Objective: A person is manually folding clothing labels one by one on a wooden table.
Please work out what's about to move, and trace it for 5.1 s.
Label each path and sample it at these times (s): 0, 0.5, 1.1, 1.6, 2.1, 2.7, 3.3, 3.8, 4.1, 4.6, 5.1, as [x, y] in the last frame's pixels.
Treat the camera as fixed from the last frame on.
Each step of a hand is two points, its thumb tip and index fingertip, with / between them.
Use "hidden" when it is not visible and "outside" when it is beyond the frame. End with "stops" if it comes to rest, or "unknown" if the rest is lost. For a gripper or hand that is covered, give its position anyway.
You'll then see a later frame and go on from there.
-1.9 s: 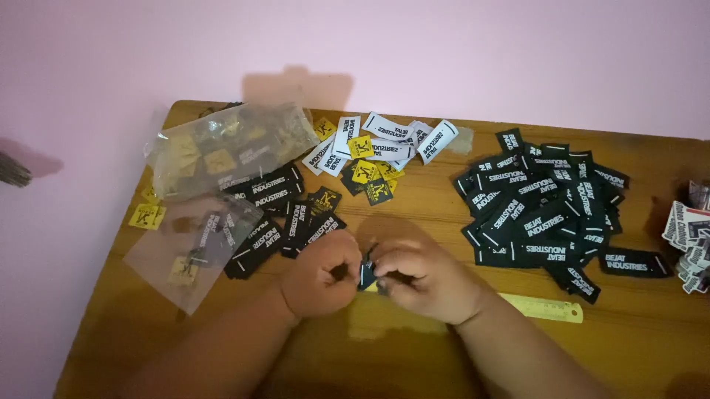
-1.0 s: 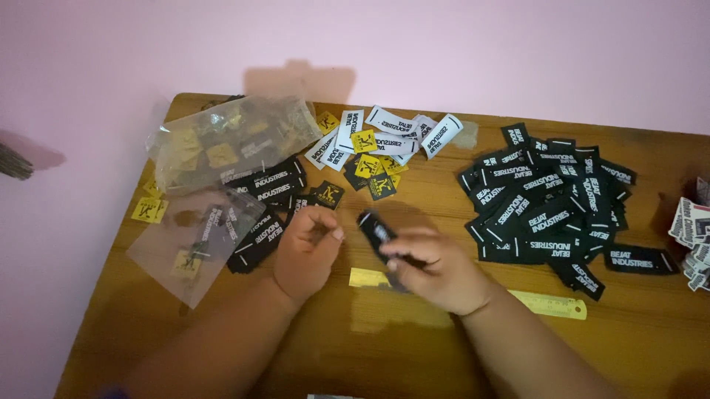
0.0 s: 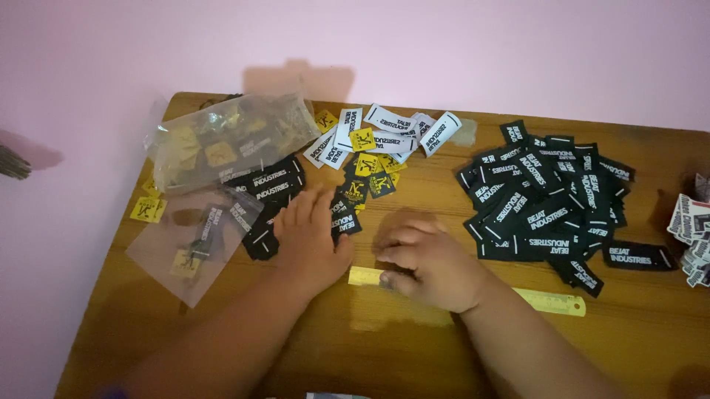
black woven clothing label: [342, 222] [350, 225] [386, 236] [384, 229] [387, 240] [393, 246] [381, 246] [378, 256] [376, 259] [377, 253] [378, 252]
left hand: [344, 237]/[332, 194] [346, 226]/[347, 221] [363, 245]/[362, 244] [351, 230]/[358, 237] [373, 259]/[371, 236] [376, 257]/[363, 260] [364, 251]/[353, 217] [362, 240]/[358, 227] [356, 252]/[365, 248] [352, 245]/[357, 241] [355, 252]/[357, 241]
right hand: [376, 276]/[375, 258] [381, 276]/[378, 259] [407, 233]/[403, 231] [406, 233]/[398, 230] [408, 242]/[412, 241] [409, 236]/[407, 231] [392, 259]/[388, 243] [395, 261]/[393, 245] [394, 258]/[392, 248] [398, 255]/[394, 246] [404, 265]/[396, 251]

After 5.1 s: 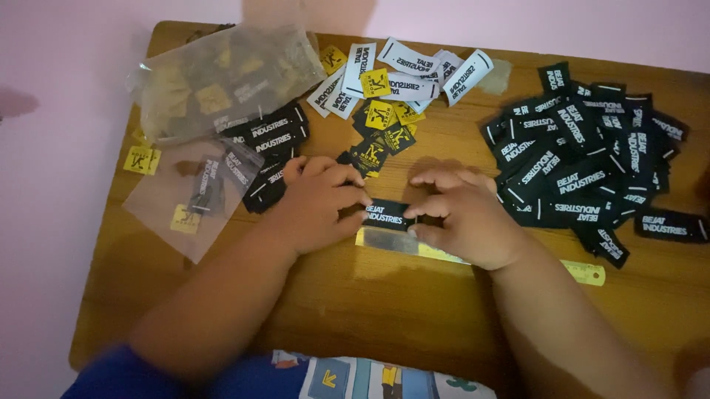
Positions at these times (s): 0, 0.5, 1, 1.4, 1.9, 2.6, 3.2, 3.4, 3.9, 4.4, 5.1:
black woven clothing label: [387, 214] [387, 218] [387, 219] [388, 222] [389, 222] [390, 222] [387, 218] [391, 207] [396, 190] [382, 186] [386, 188]
left hand: [363, 213]/[365, 202] [364, 218]/[370, 210] [364, 233]/[368, 212] [360, 236]/[365, 215] [361, 226]/[365, 211] [365, 229]/[363, 217] [361, 219]/[371, 208] [362, 215]/[372, 211] [364, 235]/[372, 220] [368, 233]/[369, 213] [366, 237]/[368, 206]
right hand: [414, 229]/[407, 213] [413, 233]/[407, 217] [417, 232]/[408, 219] [418, 238]/[408, 230] [415, 245]/[407, 234] [412, 245]/[406, 230] [411, 234]/[411, 226] [413, 215]/[411, 201] [395, 258]/[387, 226] [397, 248]/[395, 215] [400, 241]/[397, 223]

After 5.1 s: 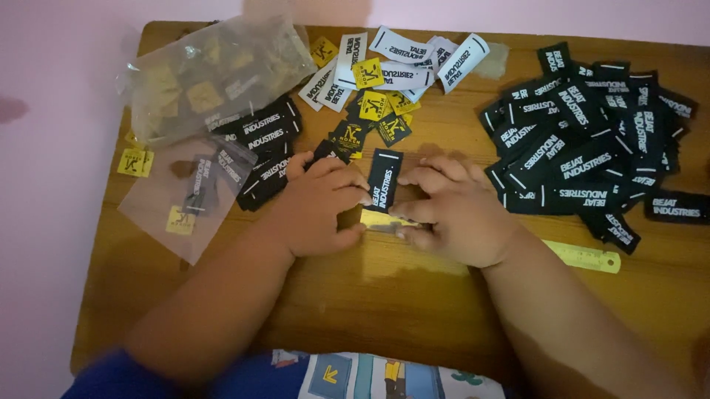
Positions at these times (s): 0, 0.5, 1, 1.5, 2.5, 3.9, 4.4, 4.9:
black woven clothing label: [383, 181] [385, 180] [384, 180] [381, 179] [381, 180] [407, 183] [395, 200] [397, 201]
left hand: [364, 231]/[365, 199] [369, 230]/[365, 212] [370, 233]/[362, 208] [368, 232]/[364, 202] [371, 236]/[368, 201] [364, 233]/[373, 187] [363, 231]/[375, 194] [373, 230]/[372, 209]
right hand: [399, 234]/[396, 215] [399, 235]/[396, 212] [399, 235]/[394, 210] [399, 237]/[394, 210] [399, 234]/[401, 214] [423, 210]/[413, 187] [422, 217]/[404, 208] [414, 220]/[402, 218]

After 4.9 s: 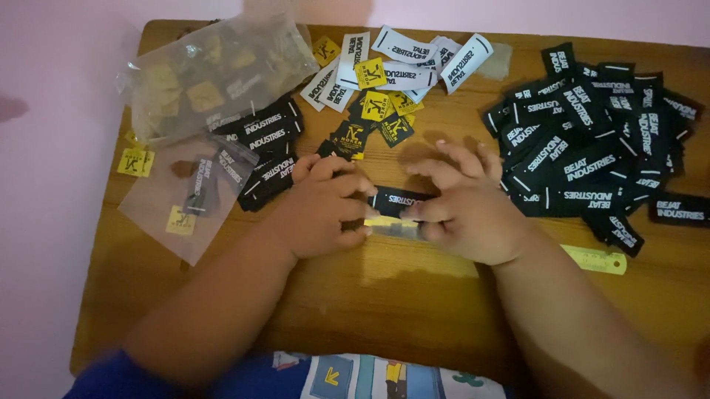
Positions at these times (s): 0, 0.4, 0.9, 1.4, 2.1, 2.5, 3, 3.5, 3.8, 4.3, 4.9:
black woven clothing label: [399, 203] [400, 204] [400, 202] [398, 203] [399, 205] [399, 202] [400, 203] [399, 203] [400, 205] [401, 201] [384, 171]
right hand: [417, 222]/[404, 220] [416, 228]/[407, 221] [414, 227]/[407, 221] [407, 232]/[408, 226] [407, 235]/[410, 218] [410, 236]/[414, 222] [411, 228]/[417, 218] [425, 219]/[425, 205] [425, 222]/[427, 204] [424, 213]/[430, 191] [399, 227]/[393, 209]

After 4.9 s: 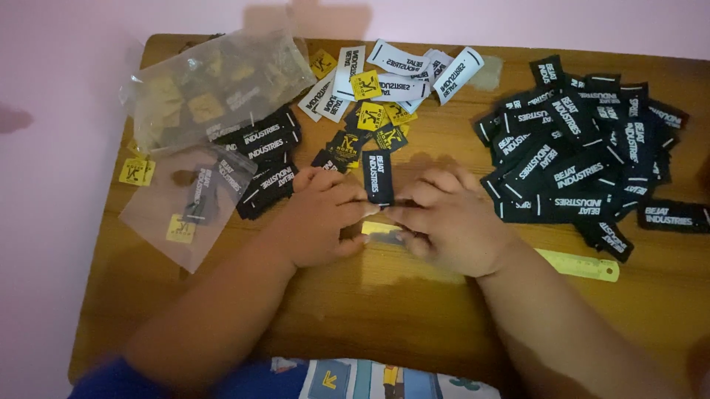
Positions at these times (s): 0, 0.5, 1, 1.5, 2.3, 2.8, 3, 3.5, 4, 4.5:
black woven clothing label: [378, 178] [381, 188] [382, 189] [383, 188] [382, 192] [382, 192] [381, 193] [381, 193] [381, 189] [395, 195]
left hand: [371, 243]/[373, 213] [368, 241]/[370, 210] [367, 239]/[368, 212] [372, 246]/[365, 229] [369, 247]/[368, 212] [367, 245]/[366, 212] [366, 243]/[367, 213] [369, 241]/[365, 211] [364, 240]/[373, 209] [366, 243]/[372, 204]
right hand: [393, 233]/[388, 215] [396, 237]/[394, 221] [395, 236]/[392, 226] [395, 236]/[394, 222] [391, 239]/[390, 230] [395, 241]/[392, 230] [394, 241]/[391, 230] [392, 239]/[392, 232] [393, 226]/[398, 211] [394, 217]/[404, 208]

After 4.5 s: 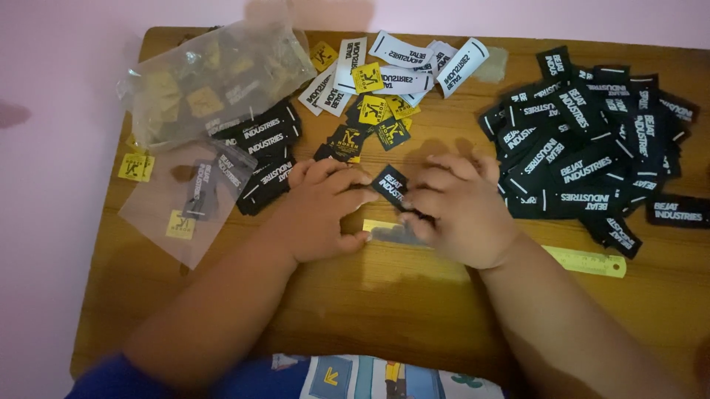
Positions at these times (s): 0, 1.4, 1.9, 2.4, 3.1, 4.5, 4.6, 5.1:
black woven clothing label: [397, 191] [397, 208] [395, 209] [395, 210] [392, 208] [402, 211] [401, 210] [399, 196]
left hand: [368, 240]/[374, 200] [374, 242]/[367, 218] [377, 244]/[371, 212] [374, 237]/[370, 228] [373, 240]/[368, 226] [374, 236]/[368, 223] [376, 237]/[369, 221] [372, 242]/[381, 199]
right hand: [396, 213]/[406, 204] [401, 234]/[401, 226] [396, 230]/[401, 225] [404, 238]/[404, 229] [396, 238]/[394, 230] [412, 244]/[439, 237] [411, 242]/[428, 237] [390, 242]/[385, 229]

